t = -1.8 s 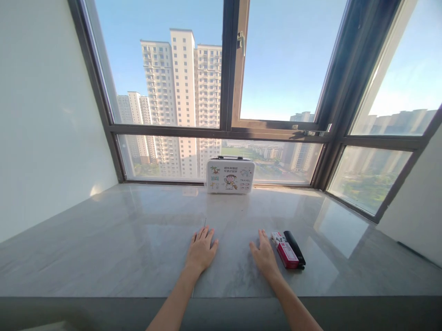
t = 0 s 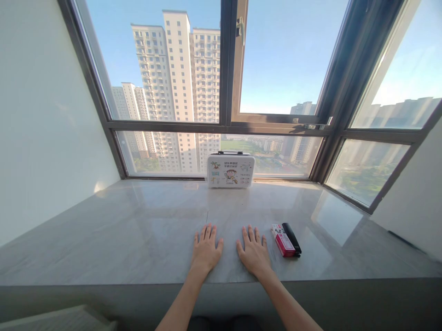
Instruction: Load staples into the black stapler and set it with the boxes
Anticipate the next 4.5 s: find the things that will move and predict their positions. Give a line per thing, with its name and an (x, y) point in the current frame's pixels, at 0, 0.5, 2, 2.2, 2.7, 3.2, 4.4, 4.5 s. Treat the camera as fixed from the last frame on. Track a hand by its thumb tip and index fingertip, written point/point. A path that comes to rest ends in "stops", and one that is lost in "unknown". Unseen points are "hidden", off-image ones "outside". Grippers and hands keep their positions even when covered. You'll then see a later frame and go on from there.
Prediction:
black stapler: (292, 239) (292, 239) (292, 239) (292, 239) (241, 237) (242, 241) (243, 236) (236, 238)
pink staple box: (285, 243) (285, 243) (285, 243) (284, 242) (231, 240) (206, 235) (205, 230) (205, 230)
pink staple box: (285, 247) (285, 247) hidden (284, 246) (231, 247) (191, 242) stops
pink staple box: (285, 252) (285, 252) hidden (284, 251) (231, 251) (219, 249) (229, 256) (230, 258)
small white printed box: (278, 230) (278, 230) (278, 230) (277, 230) (233, 227) (229, 222) stops
left hand: (221, 240)/(216, 227) (221, 242)/(216, 228) (220, 246)/(217, 233) (220, 246)/(217, 233) (226, 242)/(219, 233) (209, 237)/(204, 232) (232, 259)/(230, 249) (235, 265)/(236, 249)

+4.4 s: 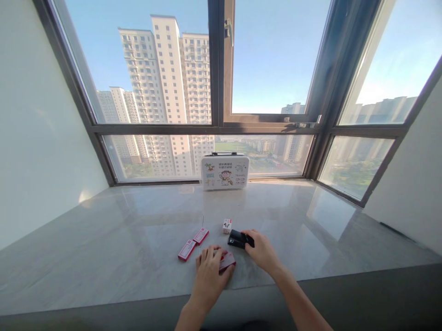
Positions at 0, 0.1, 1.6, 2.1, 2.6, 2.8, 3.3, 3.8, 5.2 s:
black stapler: (241, 240) (234, 242) (240, 242) (240, 243) (240, 243) (240, 243) (239, 241) (230, 242) (231, 242)
pink staple box: (201, 236) (201, 236) (201, 236) (201, 236) (201, 236) (201, 236) (201, 236) (201, 236) (212, 234)
pink staple box: (227, 262) (228, 265) (230, 261) (216, 263) (226, 261) (226, 260) (228, 259) (226, 266) hidden
left hand: (230, 265)/(227, 255) (233, 272)/(234, 254) (223, 270)/(223, 252) (220, 268)/(217, 258) (211, 257)/(207, 269) (221, 260)/(219, 270) (227, 256)/(227, 248) (228, 271)/(230, 261) (222, 245)/(224, 232)
right hand: (247, 246)/(240, 235) (240, 245)/(234, 236) (236, 246)/(235, 245) (219, 248)/(218, 249) (243, 249)/(245, 261) (233, 253)/(239, 267) (251, 232)/(249, 230) (228, 246)/(232, 239) (231, 243)/(228, 243)

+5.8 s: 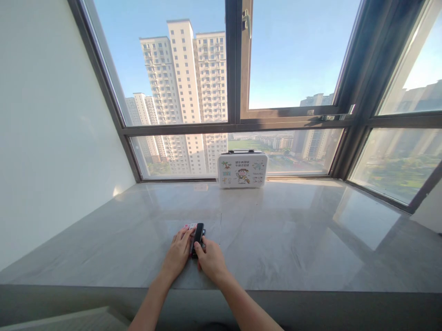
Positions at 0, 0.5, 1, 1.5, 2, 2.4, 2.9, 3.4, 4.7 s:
left hand: (190, 238)/(196, 228) (189, 238)/(193, 229) (244, 246)/(242, 231) stops
right hand: (195, 242)/(192, 244) (201, 238)/(201, 234) (260, 242)/(260, 229) (257, 244)/(259, 230) unknown

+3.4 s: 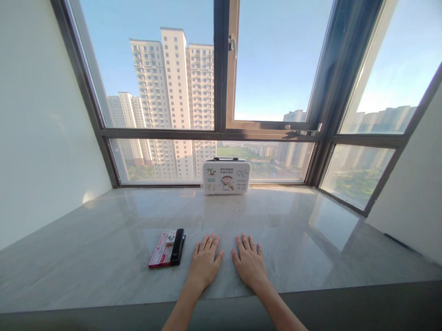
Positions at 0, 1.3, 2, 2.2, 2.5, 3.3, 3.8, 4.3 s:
black stapler: (178, 246) (178, 246) (178, 246) (182, 246) (221, 244) (242, 244) stops
pink staple box: (166, 256) (166, 256) (166, 256) (166, 256) (166, 256) (166, 256) (168, 255) (230, 270)
right hand: (235, 251)/(238, 237) (235, 251)/(238, 237) (187, 248)/(197, 228) (180, 244)/(184, 230) (226, 246)/(218, 237) (265, 236)/(258, 236) unknown

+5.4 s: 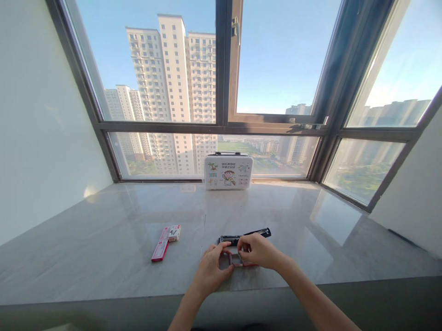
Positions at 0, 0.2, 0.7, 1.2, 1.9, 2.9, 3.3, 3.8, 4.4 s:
black stapler: (243, 237) (243, 237) (243, 237) (242, 238) (244, 240) (259, 250) (245, 254) stops
pink staple box: (240, 260) (243, 259) (244, 262) (238, 260) (238, 260) (241, 261) (235, 258) (232, 254) (228, 254)
left hand: (232, 267)/(233, 244) (232, 267)/(232, 243) (228, 250)/(228, 250) (227, 246)/(225, 242) (227, 248)/(225, 243) (232, 270)/(244, 254) (238, 276)/(232, 244) (238, 264)/(231, 248) (229, 249)/(226, 246)
right hand: (244, 254)/(241, 255) (254, 255)/(251, 254) (247, 268)/(248, 257) (229, 239)/(229, 238) (258, 238)/(256, 241) (256, 246)/(255, 247) (246, 251)/(242, 249) (249, 251)/(246, 249) (249, 251)/(248, 250)

